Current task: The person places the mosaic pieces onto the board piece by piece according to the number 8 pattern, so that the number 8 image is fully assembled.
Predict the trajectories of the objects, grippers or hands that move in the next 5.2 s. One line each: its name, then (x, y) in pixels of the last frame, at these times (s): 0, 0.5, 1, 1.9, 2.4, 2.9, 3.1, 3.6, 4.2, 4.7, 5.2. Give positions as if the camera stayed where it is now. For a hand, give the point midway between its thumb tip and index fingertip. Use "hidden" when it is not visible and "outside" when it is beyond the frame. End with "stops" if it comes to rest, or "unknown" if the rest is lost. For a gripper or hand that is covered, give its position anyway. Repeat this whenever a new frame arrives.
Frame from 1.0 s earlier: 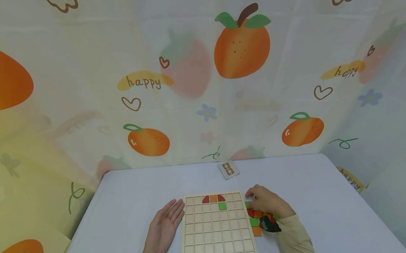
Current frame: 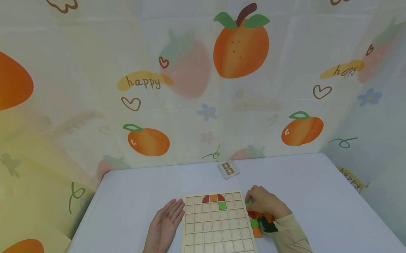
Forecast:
green square tile: (248, 204) (249, 206) (246, 190) (237, 188) (231, 192) (225, 197) (220, 199) (210, 206) (206, 208) stops
right hand: (243, 206) (244, 207) (240, 192) (231, 186) (226, 189) (222, 193) (218, 196) (209, 202) (204, 204) stops

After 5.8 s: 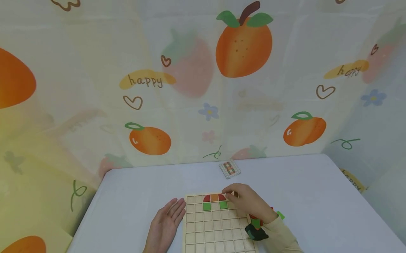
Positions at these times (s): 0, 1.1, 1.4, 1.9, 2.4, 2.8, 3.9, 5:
red quarter-circle tile: (261, 207) (261, 207) (261, 207) (261, 207) (261, 206) (261, 204) (238, 192) (230, 203)
right hand: (220, 194) (252, 187) (253, 192) (257, 201) (257, 206) (256, 206) (236, 191) (229, 198)

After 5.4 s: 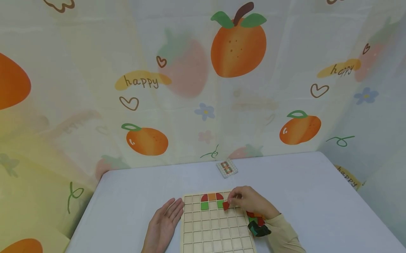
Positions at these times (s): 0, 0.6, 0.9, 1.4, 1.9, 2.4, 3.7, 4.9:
red quarter-circle tile: (226, 205) (224, 209) (223, 212) stops
right hand: (224, 201) (223, 203) (221, 206) (221, 208) (221, 208) (220, 207) (248, 192) (252, 213)

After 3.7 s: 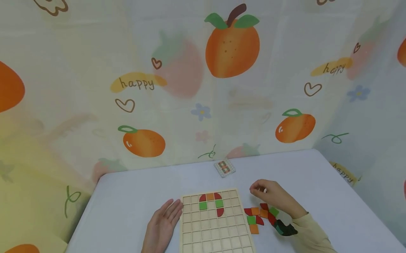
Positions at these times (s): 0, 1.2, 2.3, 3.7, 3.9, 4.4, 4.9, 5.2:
orange square tile: (256, 211) (255, 211) (239, 193) (212, 208) (211, 211) (212, 214) stops
right hand: (245, 190) (250, 212) (235, 190) (207, 204) (207, 207) (207, 210) (208, 205) (214, 194)

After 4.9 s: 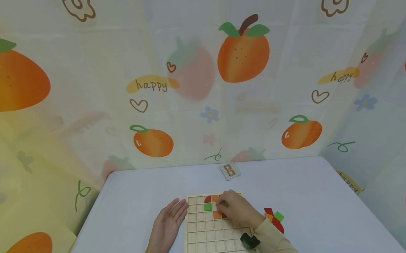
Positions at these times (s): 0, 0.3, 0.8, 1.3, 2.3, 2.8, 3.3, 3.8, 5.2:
red quarter-circle tile: (253, 215) (253, 215) (253, 215) (253, 215) (252, 214) (244, 201) (222, 197) (208, 207) (209, 216)
right hand: (213, 206) (220, 195) (243, 192) (248, 202) (246, 214) (238, 202) (218, 198) (206, 207) (206, 211)

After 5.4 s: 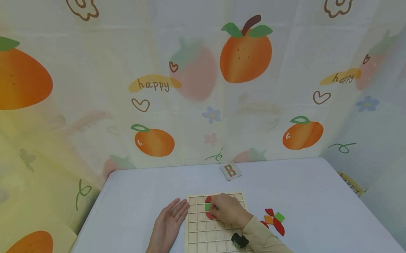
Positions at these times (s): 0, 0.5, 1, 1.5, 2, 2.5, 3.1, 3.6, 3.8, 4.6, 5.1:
red quarter-circle tile: (269, 212) (269, 212) (269, 212) (269, 212) (269, 212) (269, 212) (269, 211) (269, 209) (271, 208) (244, 202) (233, 214)
right hand: (208, 212) (212, 202) (229, 192) (245, 190) (253, 197) (260, 202) (262, 209) (263, 209) (264, 206) (238, 198) (227, 207)

